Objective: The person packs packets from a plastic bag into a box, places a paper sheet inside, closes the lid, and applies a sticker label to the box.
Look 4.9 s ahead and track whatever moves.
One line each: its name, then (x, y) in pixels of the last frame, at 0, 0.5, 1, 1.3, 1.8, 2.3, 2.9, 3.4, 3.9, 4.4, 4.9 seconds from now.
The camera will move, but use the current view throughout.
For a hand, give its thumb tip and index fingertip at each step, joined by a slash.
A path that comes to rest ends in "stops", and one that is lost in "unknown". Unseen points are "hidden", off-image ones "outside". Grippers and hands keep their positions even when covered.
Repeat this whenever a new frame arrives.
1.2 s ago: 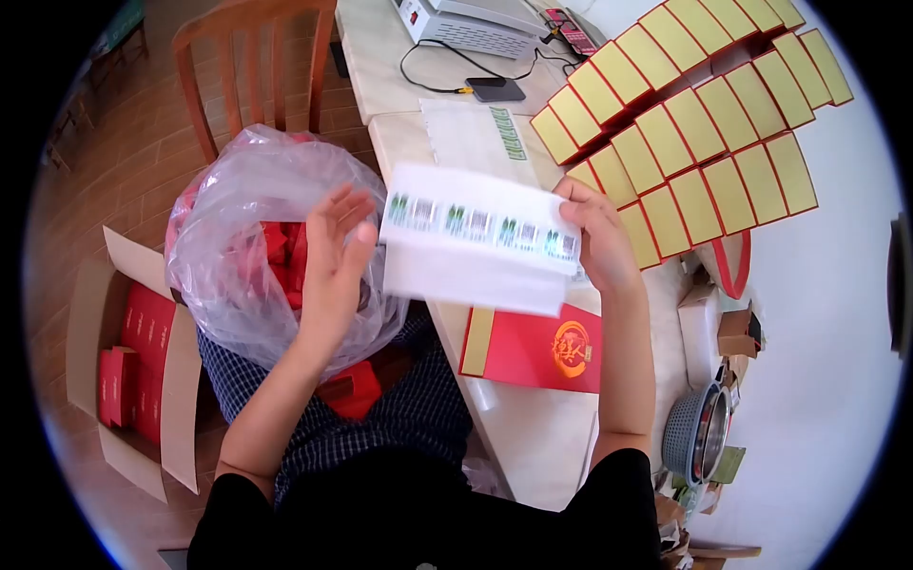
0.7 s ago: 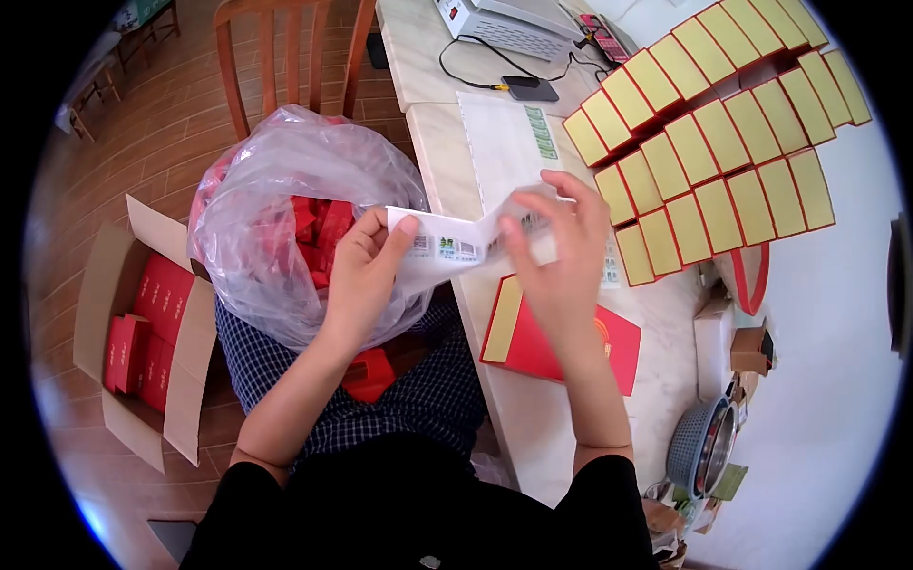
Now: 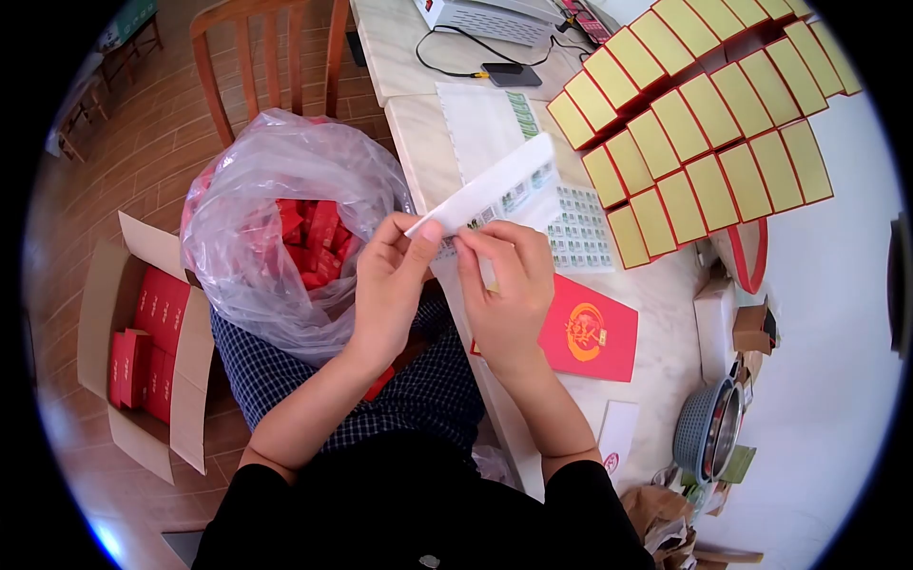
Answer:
white backing sheet with one row of stickers: (492, 197) (479, 190) (525, 141) stops
small green and white QR sticker label: (451, 244) (537, 272) (544, 279) (541, 271) (538, 273) stops
left hand: (431, 222)/(436, 230) (434, 179)/(434, 181) (489, 241)/(493, 212) (507, 268)/(506, 256) (518, 285)/(514, 274) (517, 285)/(513, 276) (514, 286)/(511, 278) (508, 279)/(508, 274) stops
right hand: (458, 249)/(468, 232) (552, 281)/(556, 276) (561, 279)/(567, 260) (555, 273)/(563, 256) (549, 281)/(566, 262) stops

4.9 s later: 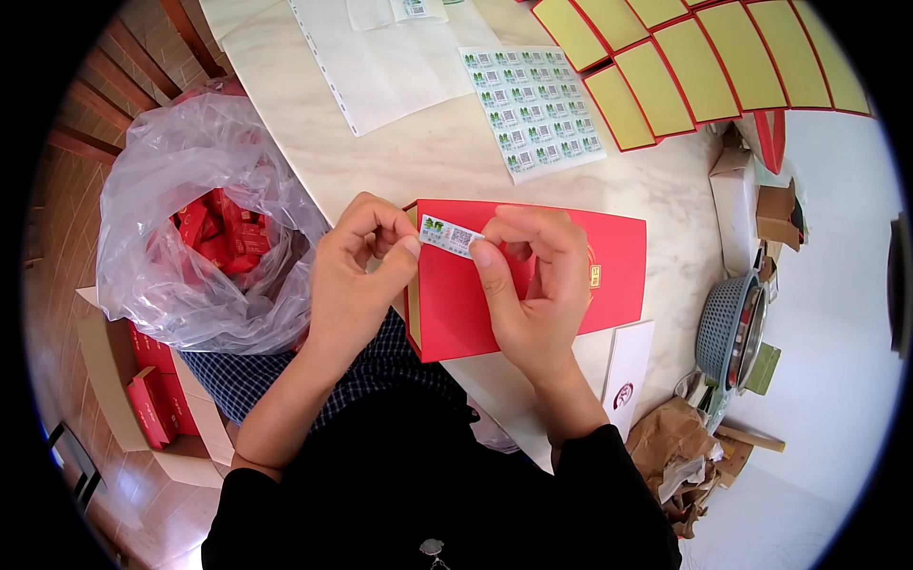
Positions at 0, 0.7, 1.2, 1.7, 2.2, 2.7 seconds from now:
left hand: (418, 244)/(410, 243) (374, 207)/(390, 189) (409, 221)/(427, 196) (365, 197)/(371, 217) (388, 204)/(396, 212) (440, 230)/(447, 198)
right hand: (474, 248)/(497, 210) (488, 229)/(513, 185) (478, 219)/(489, 175) (479, 220)/(492, 177) (477, 222)/(489, 179) (467, 229)/(484, 175)

